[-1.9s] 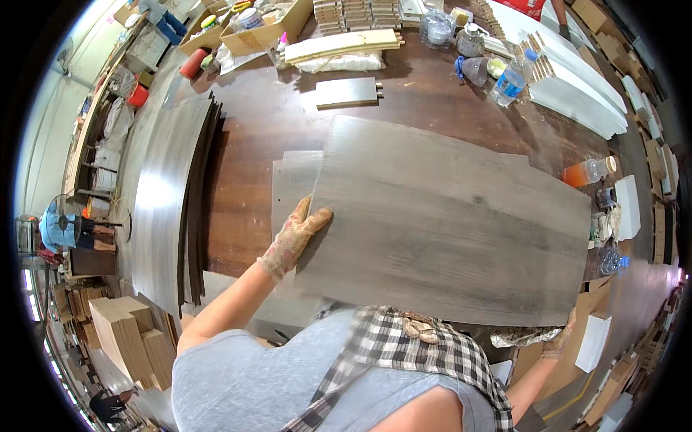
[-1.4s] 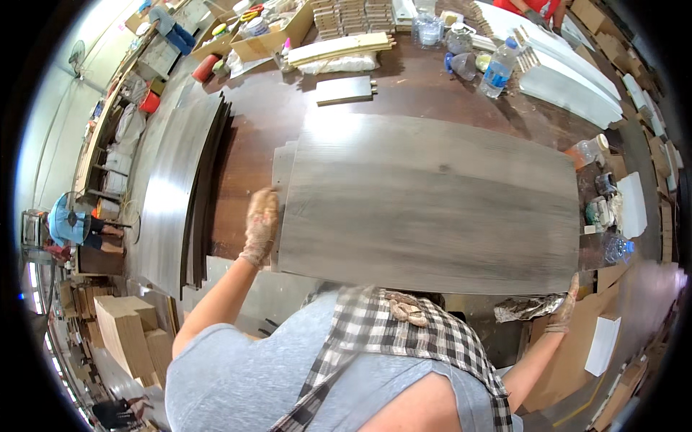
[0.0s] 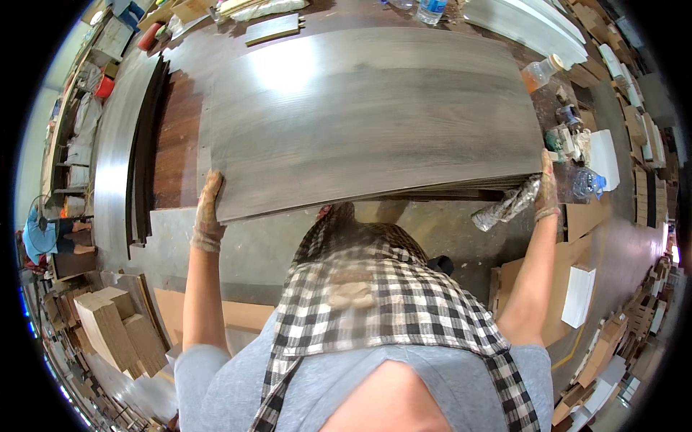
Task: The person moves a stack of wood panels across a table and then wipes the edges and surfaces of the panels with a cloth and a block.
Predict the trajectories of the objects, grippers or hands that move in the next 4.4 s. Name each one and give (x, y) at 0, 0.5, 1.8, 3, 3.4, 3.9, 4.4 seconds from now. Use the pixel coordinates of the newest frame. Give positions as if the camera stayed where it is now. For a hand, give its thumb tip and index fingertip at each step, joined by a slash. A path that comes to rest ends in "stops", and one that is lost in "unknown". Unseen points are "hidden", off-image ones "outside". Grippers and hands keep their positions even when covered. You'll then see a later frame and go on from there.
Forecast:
stack of grey wood-grain panels: (373, 119) (372, 118) (361, 116) (374, 106) (361, 113) (345, 115) (346, 108)
crumpled stained white cloth: (506, 205) (506, 205) (506, 205) (542, 180) (545, 183) hidden hidden
left hand: (210, 177)/(220, 169) (231, 213)/(221, 193) (206, 195)/(223, 181) (210, 201)/(215, 186) (210, 196)/(228, 188) (226, 193)/(232, 191) (224, 182)/(229, 168)
right hand: (548, 157)/(538, 148) (546, 165)/(535, 155) (541, 159)/(539, 152) (560, 152)/(555, 140) (538, 162)/(536, 148) (540, 163)/(541, 154) (544, 159)/(543, 151)

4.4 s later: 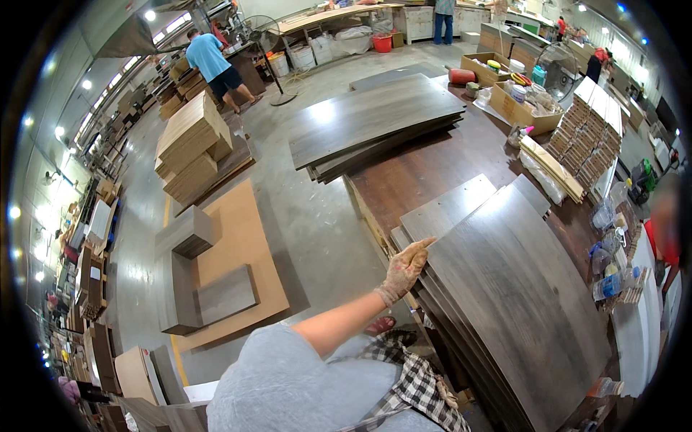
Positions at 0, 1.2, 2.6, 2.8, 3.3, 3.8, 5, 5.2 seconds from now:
stack of grey wood-grain panels: (514, 302) (510, 282) (504, 289) (501, 290) (502, 285) (498, 288) (513, 290) (513, 289)
left hand: (425, 250)/(432, 243) (424, 271)/(437, 259) (439, 254)/(438, 253) (429, 262)/(434, 256) (425, 265)/(434, 254) (421, 262)/(434, 261) (425, 261)/(438, 259) (416, 259)/(431, 247)
right hand: outside (572, 251)/(572, 264) (586, 316)/(584, 335) (585, 320)/(581, 337) (582, 299)/(580, 302) (572, 282)/(572, 305) (597, 344)/(588, 362) (592, 341)/(586, 358)

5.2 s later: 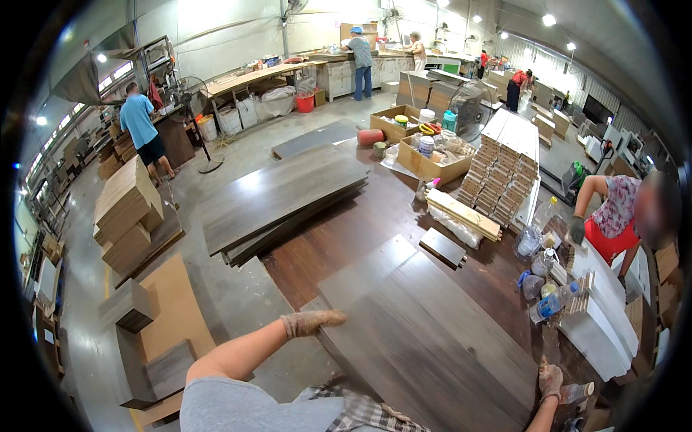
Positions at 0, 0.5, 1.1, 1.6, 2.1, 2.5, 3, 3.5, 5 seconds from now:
stack of grey wood-grain panels: (438, 340) (435, 340) (435, 342) (439, 351) stops
left hand: (332, 332)/(346, 318) (337, 315)/(342, 315) (340, 326)/(349, 314) (349, 320)/(356, 318) (358, 325)/(349, 321) (402, 296)/(389, 302) (398, 293)/(388, 301) (389, 293)/(385, 295) (354, 326)/(368, 322)
right hand: (544, 359)/(543, 374) (538, 359)/(540, 372) (541, 427)/(550, 414) (538, 430)/(550, 418) (537, 428)/(549, 417) (538, 430)/(549, 418) outside/(543, 429) outside/(546, 425) outside

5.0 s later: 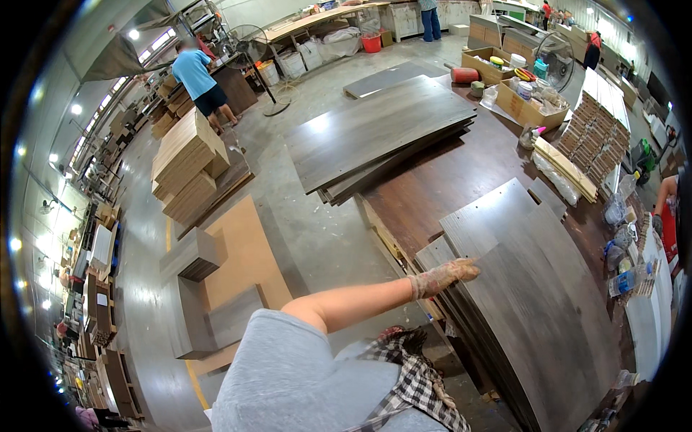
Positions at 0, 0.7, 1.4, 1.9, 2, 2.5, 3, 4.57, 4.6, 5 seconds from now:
stack of grey wood-grain panels: (541, 313) (536, 322) (528, 323) (525, 318) (523, 314) (528, 326) (539, 338) (536, 328) stops
left hand: (469, 274)/(479, 270) (454, 261)/(454, 260) (444, 213)/(446, 207) (434, 210)/(440, 214) (424, 210)/(431, 216) (411, 253)/(423, 242) (417, 253)/(425, 240) (428, 259)/(432, 249) stops
right hand: (563, 430)/(567, 424) outside outside outside outside outside outside outside outside outside

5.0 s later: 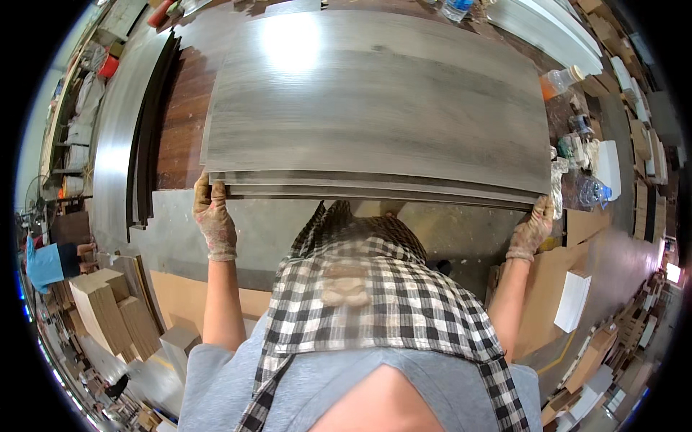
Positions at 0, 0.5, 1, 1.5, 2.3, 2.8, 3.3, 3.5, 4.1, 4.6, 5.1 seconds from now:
stack of grey wood-grain panels: (378, 108) (402, 106) (382, 98) (381, 91) (377, 88) (381, 99) (387, 87) (391, 93) (391, 83) (398, 86) (386, 83)
left hand: (219, 180)/(212, 167) (226, 188)/(212, 170) (231, 185)/(218, 165) (234, 181)/(224, 166) (245, 199)/(228, 170) (242, 191)/(235, 178) (238, 188)/(228, 170) (236, 194)/(227, 175) (235, 183)/(230, 171) (236, 180)/(231, 168) (250, 179)/(236, 161)
right hand: (543, 199)/(543, 193) (536, 203)/(543, 193) (534, 200)/(541, 192) (536, 201)/(543, 191) (527, 203)/(533, 194) (523, 205)/(532, 200) (520, 204)/(530, 191) (518, 210)/(525, 199) (523, 199)/(525, 195) (524, 196)/(525, 191) (526, 191)/(530, 188)

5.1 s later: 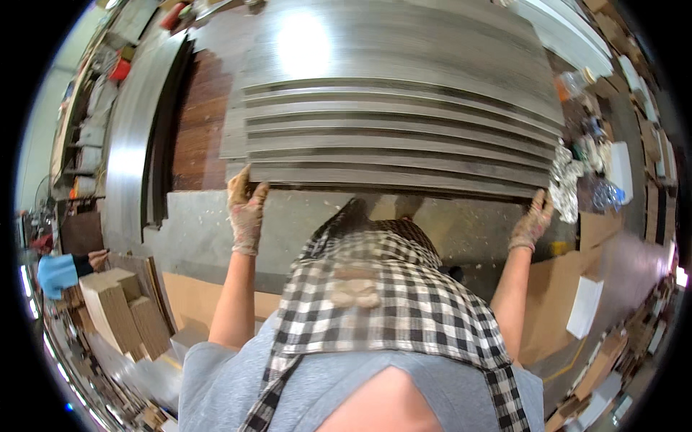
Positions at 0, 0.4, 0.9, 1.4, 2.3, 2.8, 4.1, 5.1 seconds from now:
stack of grey wood-grain panels: (400, 86) (399, 85) (412, 91) (424, 101) (388, 97) (393, 92) (396, 86) (410, 90)
left hand: (266, 185)/(251, 166) (249, 179)/(236, 162) (238, 172)/(225, 157) (235, 175)/(224, 165) (274, 181)/(247, 161) (258, 165)/(246, 149) (262, 168)/(255, 158) (254, 172)/(245, 162)
right hand: (541, 191)/(544, 189) (527, 192)/(535, 193) (515, 199)/(530, 195) (525, 196)/(532, 196) (539, 196)/(552, 194) (534, 193)/(546, 192) (542, 177)/(553, 174) (535, 183)/(543, 179)

